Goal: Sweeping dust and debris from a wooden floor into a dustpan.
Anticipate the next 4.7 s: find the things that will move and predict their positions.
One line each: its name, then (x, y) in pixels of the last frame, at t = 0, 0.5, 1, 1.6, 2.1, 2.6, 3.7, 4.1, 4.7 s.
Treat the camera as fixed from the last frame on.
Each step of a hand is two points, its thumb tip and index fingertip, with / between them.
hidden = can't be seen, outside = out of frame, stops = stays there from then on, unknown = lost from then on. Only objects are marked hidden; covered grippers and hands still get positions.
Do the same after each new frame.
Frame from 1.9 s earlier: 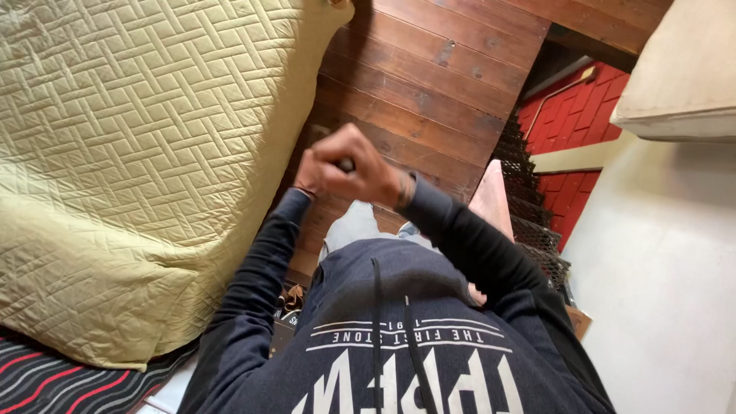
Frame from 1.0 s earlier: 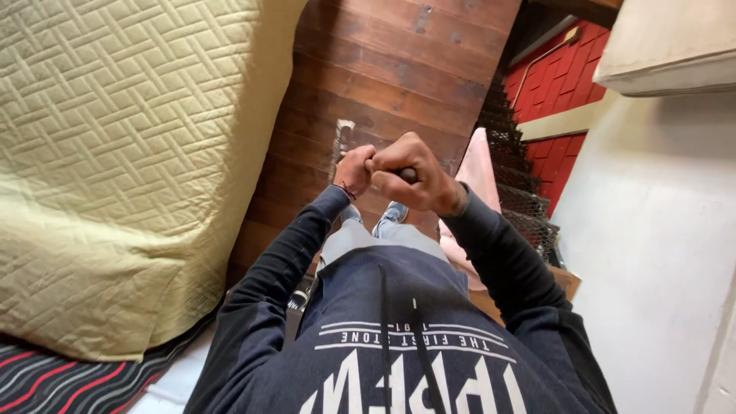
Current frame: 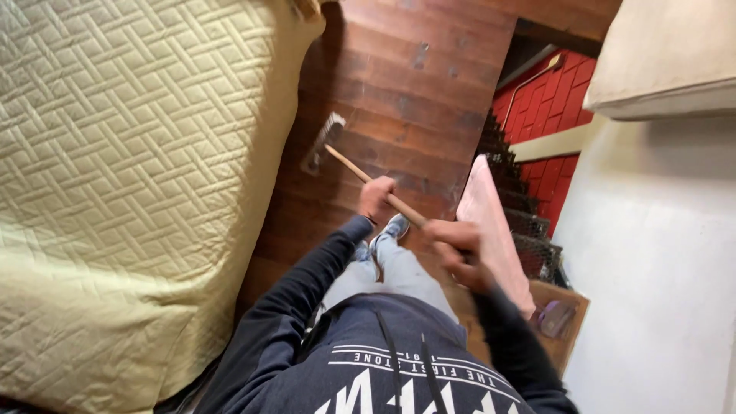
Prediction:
wooden-handled broom: (361, 175) (412, 177) (383, 44) outside outside outside outside outside outside
left hand: (397, 205)/(391, 192) (429, 214)/(432, 210) (427, 100)/(429, 94) outside outside outside outside outside outside
right hand: (440, 261)/(433, 265) (484, 237)/(474, 245) (495, 59)/(488, 64) outside outside outside outside outside outside

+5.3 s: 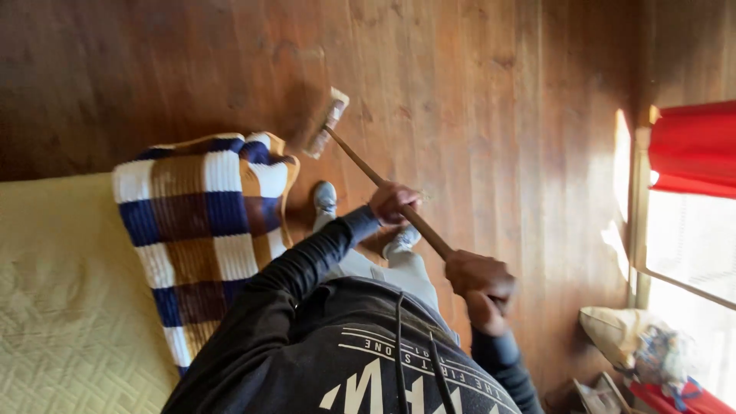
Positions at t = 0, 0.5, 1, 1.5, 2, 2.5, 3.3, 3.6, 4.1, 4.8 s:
wooden-handled broom: (375, 177) (371, 140) (352, 51) outside outside outside outside outside outside outside
left hand: (421, 205)/(405, 206) (409, 185)/(399, 188) (372, 121)/(373, 109) outside outside outside outside outside outside outside
right hand: (465, 292)/(470, 308) (411, 205)/(415, 220) (424, 107)/(418, 125) outside outside outside outside outside outside outside

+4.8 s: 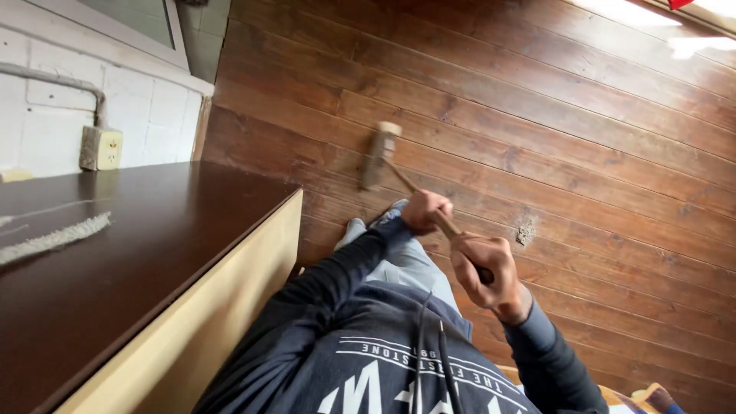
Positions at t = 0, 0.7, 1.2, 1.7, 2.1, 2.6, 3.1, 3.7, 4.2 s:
wooden-handled broom: (412, 187) (292, 109) (449, 127) outside outside outside outside outside outside
left hand: (446, 226)/(440, 220) (304, 167)/(306, 165) (432, 154)/(416, 162) (295, 30)/(283, 32) (392, 60)/(377, 64) outside (438, 38)/(434, 40) outside outside
right hand: (454, 256)/(460, 275) (330, 157)/(338, 174) (349, 140)/(369, 154) outside outside outside outside outside outside

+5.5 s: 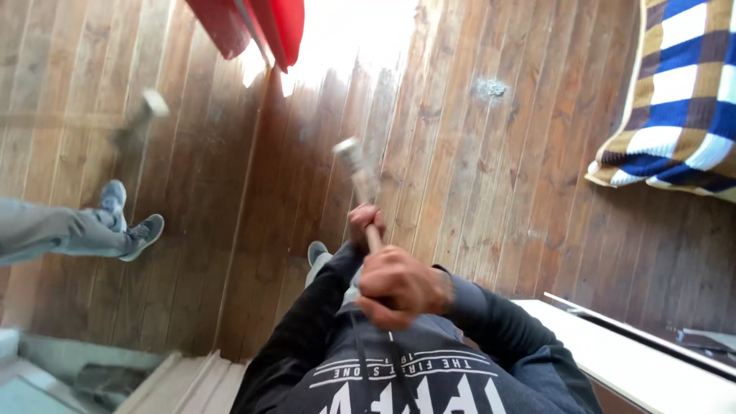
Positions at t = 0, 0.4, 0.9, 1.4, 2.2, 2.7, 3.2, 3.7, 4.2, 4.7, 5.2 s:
wooden-handled broom: (367, 200) (293, 212) (365, 133) (333, 115) (373, 15) outside outside outside outside outside outside
left hand: (381, 210)/(374, 226) (327, 225)/(323, 233) (376, 165)/(370, 177) (358, 150)/(357, 154) (389, 73)/(377, 84) (429, 45)/(421, 54) (395, 0)/(384, 5) outside outside outside outside
right hand: (359, 304)/(390, 303) (323, 240)/(347, 253) (314, 190)/(339, 199) (380, 101)/(400, 122) outside/(462, 19) outside outside outside outside outside outside

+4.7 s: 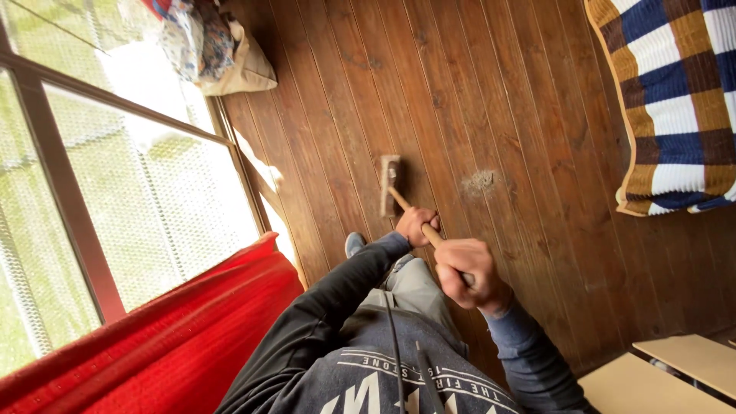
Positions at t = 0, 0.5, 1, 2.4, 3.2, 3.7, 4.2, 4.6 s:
wooden-handled broom: (405, 205) (313, 149) (478, 141) (465, 120) (586, 133) (652, 177) (678, 153) (638, 148)
left hand: (438, 219)/(430, 228) (345, 187)/(337, 180) (471, 184)/(466, 181) (454, 172)/(446, 170) (539, 180)/(533, 175) (579, 228)/(578, 221) (586, 189)/(595, 184) (537, 176)/(543, 175)
right hand: (438, 263)/(453, 281) (364, 192)/(373, 206) (481, 161)/(496, 177) (547, 145)/(543, 168) (666, 193)/(663, 199) outside outside/(719, 159) (726, 119)/(696, 114)

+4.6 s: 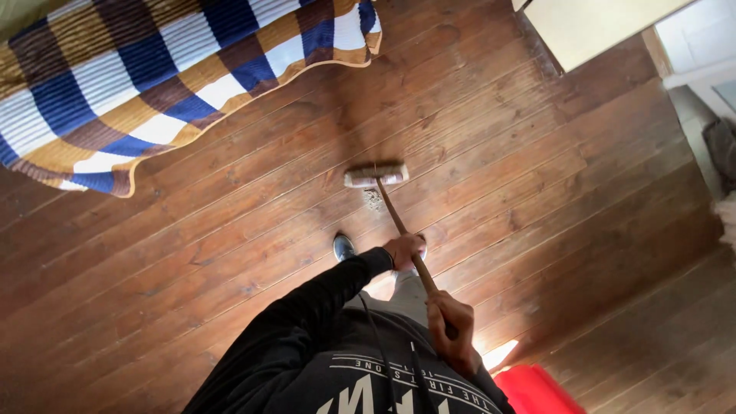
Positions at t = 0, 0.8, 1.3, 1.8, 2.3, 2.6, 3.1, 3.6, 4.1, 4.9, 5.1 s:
wooden-handled broom: (399, 225) (387, 238) (395, 312) outside outside outside outside outside outside outside outside
left hand: (416, 261)/(415, 256) (407, 250)/(400, 252) (423, 299)/(426, 300) (264, 386)/(256, 389) (110, 392)/(96, 406) (1, 375)/outside outside outside outside outside outside
right hand: (433, 303)/(427, 321) (427, 334)/(424, 341) outside outside outside outside outside outside outside outside outside

